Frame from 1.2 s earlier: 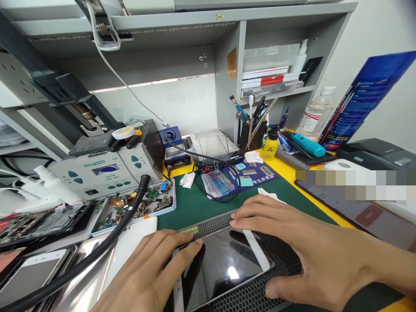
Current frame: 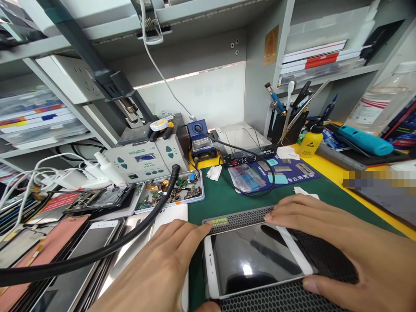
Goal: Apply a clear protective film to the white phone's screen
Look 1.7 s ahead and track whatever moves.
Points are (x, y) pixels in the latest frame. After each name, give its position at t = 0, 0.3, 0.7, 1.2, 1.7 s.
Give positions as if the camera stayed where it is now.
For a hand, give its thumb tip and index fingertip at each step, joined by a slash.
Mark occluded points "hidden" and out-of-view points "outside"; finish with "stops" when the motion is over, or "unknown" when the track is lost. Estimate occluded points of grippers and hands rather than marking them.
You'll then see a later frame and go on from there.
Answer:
left hand: (192, 289)/(213, 228) (194, 292)/(213, 236) (208, 301)/(215, 250) (221, 291)/(223, 242) (231, 294)/(232, 230)
right hand: (314, 278)/(277, 220) (316, 276)/(278, 221) (317, 279)/(277, 225) (314, 280)/(274, 228) (313, 281)/(274, 227)

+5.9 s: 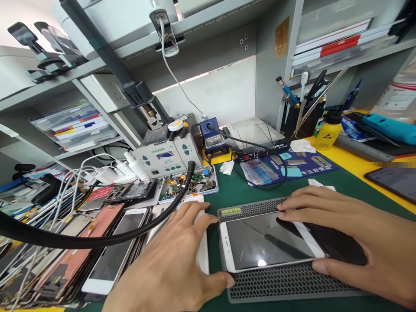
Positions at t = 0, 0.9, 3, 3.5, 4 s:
left hand: (225, 276)/(217, 219) (231, 256)/(229, 216) unknown
right hand: (312, 256)/(281, 216) (328, 270)/(282, 218) (336, 272)/(284, 210) (334, 272)/(284, 213) (330, 268)/(283, 212)

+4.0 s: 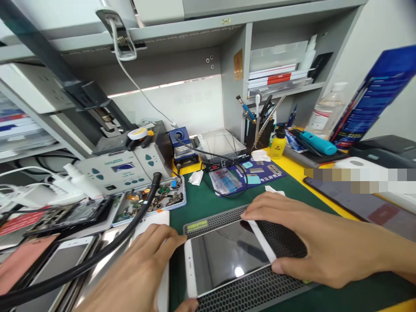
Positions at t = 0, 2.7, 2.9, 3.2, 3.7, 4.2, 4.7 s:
small white cleaning wipe: (274, 191) (274, 191) (274, 191) (274, 191) (274, 191) (270, 197) (258, 226)
right hand: (278, 270)/(242, 220) (285, 270)/(246, 224) (286, 271)/(243, 218) (290, 278)/(242, 212) (291, 230)/(256, 183) (280, 206)/(289, 211) (266, 232)/(261, 231)

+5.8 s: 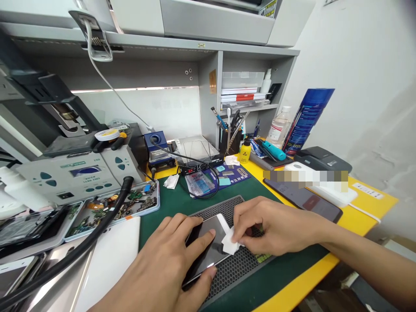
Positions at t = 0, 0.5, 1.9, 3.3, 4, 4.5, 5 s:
small white cleaning wipe: (229, 244) (232, 245) (227, 238) (226, 233) (222, 223) (220, 221) (218, 217)
right hand: (248, 243)/(232, 251) (250, 244)/(235, 251) (236, 243)/(230, 247) (232, 239)/(228, 241) (228, 229)/(226, 232) (225, 222)/(223, 227) (221, 218)/(219, 222)

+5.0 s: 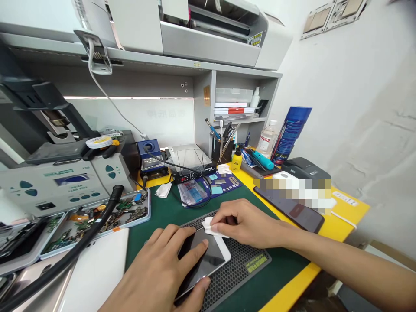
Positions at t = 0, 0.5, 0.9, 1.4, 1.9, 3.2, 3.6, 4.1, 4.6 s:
small white cleaning wipe: (210, 226) (210, 226) (209, 226) (210, 232) (210, 232) (211, 235) (213, 240) (217, 247) (217, 248)
left hand: (197, 272)/(208, 241) (196, 273)/(208, 243) (197, 272)/(207, 241) (197, 271)/(207, 241) (196, 272)/(208, 244) (197, 272)/(209, 242) (198, 274)/(208, 241) (198, 274)/(208, 241) (186, 288)/(196, 248)
right hand: (213, 227)/(210, 231) (212, 228)/(206, 231) (213, 232)/(206, 233) (215, 237)/(206, 239) (215, 238)/(205, 240) (216, 244)/(208, 243) (217, 249)/(213, 249) (221, 256)/(221, 253) (222, 257)/(225, 257)

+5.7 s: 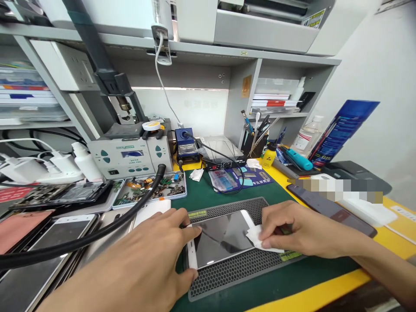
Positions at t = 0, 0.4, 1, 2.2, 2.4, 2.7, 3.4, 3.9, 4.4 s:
small white cleaning wipe: (256, 237) (242, 245) (199, 258) (245, 214) (242, 213) (238, 212) (198, 221) (207, 220) (216, 218)
left hand: (187, 263)/(200, 241) (187, 266)/(199, 243) (189, 269)/(194, 252) (192, 271)/(200, 246) (189, 268)/(201, 240) (189, 267)/(201, 240) (186, 269)/(195, 245) (185, 268)/(192, 237) (188, 272)/(194, 220)
right hand: (262, 244)/(263, 249) (247, 253)/(250, 262) (208, 270)/(210, 282) (242, 211)/(247, 218) (240, 211)/(243, 217) (237, 212)/(238, 218) (204, 222)/(208, 232) (196, 225)/(211, 227) (218, 217)/(221, 224)

